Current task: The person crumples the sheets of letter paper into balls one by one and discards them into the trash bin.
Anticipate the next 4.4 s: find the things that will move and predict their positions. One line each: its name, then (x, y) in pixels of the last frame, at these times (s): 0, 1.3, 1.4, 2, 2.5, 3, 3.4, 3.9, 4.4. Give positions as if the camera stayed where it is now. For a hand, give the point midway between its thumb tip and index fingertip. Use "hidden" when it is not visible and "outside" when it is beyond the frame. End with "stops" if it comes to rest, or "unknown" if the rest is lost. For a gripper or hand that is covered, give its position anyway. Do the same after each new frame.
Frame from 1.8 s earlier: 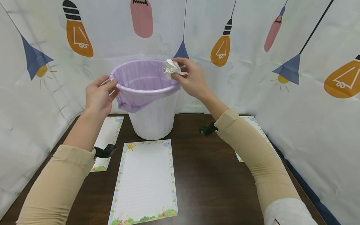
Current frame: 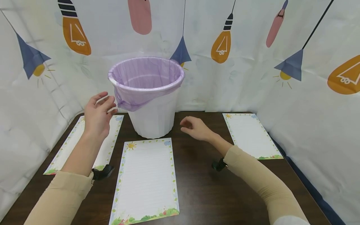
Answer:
letter paper with a colorful border: (147, 178) (157, 178) (161, 177) (180, 173) (194, 164) (203, 157) (203, 157) (200, 153) (200, 151)
left hand: (102, 94) (136, 146) (138, 148) (145, 151) (153, 154) (161, 160) (165, 166) (168, 167) (171, 171)
right hand: (174, 127) (167, 156) (170, 156) (187, 152) (199, 148) (205, 140) (202, 137) (205, 134) (206, 131)

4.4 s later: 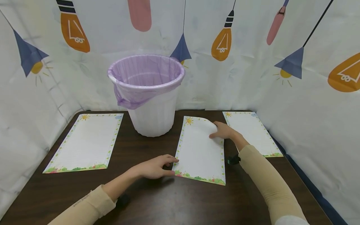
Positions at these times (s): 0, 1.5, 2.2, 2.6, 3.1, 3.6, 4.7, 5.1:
letter paper with a colorful border: (201, 149) (204, 163) (203, 150) (205, 145) (201, 146) (197, 143) (187, 156) (188, 154)
left hand: (171, 169) (169, 165) (166, 155) (170, 154) (169, 149) (165, 146) (168, 146) (163, 139)
right hand: (206, 130) (215, 139) (221, 134) (226, 132) (222, 134) (218, 128) (191, 148) (189, 148)

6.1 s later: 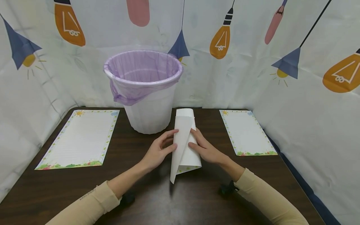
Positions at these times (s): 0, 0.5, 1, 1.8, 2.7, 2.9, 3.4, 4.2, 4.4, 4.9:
letter paper with a colorful border: (184, 144) (181, 147) (177, 147) (175, 149) (176, 146) (178, 145) (187, 139) (184, 134) (184, 132) (178, 126)
left hand: (172, 138) (170, 139) (167, 139) (165, 140) (169, 139) (171, 138) (171, 141) (171, 132) (170, 129) (166, 125)
right hand: (181, 136) (183, 138) (184, 142) (178, 148) (177, 145) (178, 143) (187, 136) (181, 137) (179, 135) (174, 136)

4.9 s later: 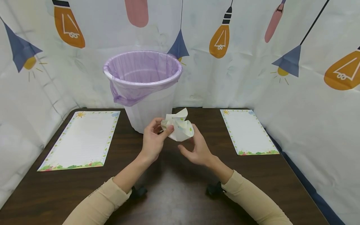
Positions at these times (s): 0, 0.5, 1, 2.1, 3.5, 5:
letter paper with a colorful border: (178, 126) (177, 123) (179, 122) (171, 125) (174, 124) (177, 118)
left hand: (166, 125) (166, 125) (171, 126) (165, 125) (166, 123) (172, 121)
right hand: (174, 136) (177, 130) (181, 127) (172, 132) (175, 127) (178, 124)

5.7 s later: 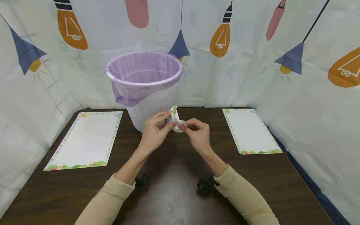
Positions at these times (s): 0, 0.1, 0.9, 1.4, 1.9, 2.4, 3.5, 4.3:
letter paper with a colorful border: (176, 120) (176, 120) (177, 126) (173, 125) (175, 128) (176, 129) (179, 129) (178, 132)
left hand: (169, 118) (169, 118) (172, 126) (169, 124) (171, 128) (166, 124) (172, 130) (172, 135)
right hand: (175, 125) (174, 126) (172, 130) (177, 126) (169, 128) (170, 132) (176, 130) (173, 131)

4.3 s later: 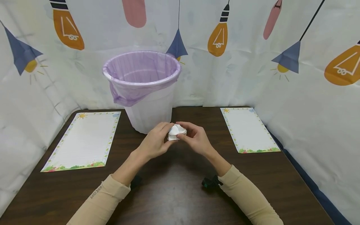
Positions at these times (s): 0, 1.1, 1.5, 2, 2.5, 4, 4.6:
letter paper with a colorful border: (177, 131) (176, 134) (176, 132) (177, 128) (176, 128) (177, 123) (185, 108)
left hand: (171, 134) (171, 138) (172, 134) (171, 128) (168, 128) (167, 124) (137, 102)
right hand: (172, 131) (171, 136) (173, 133) (175, 130) (172, 130) (174, 123) (181, 107)

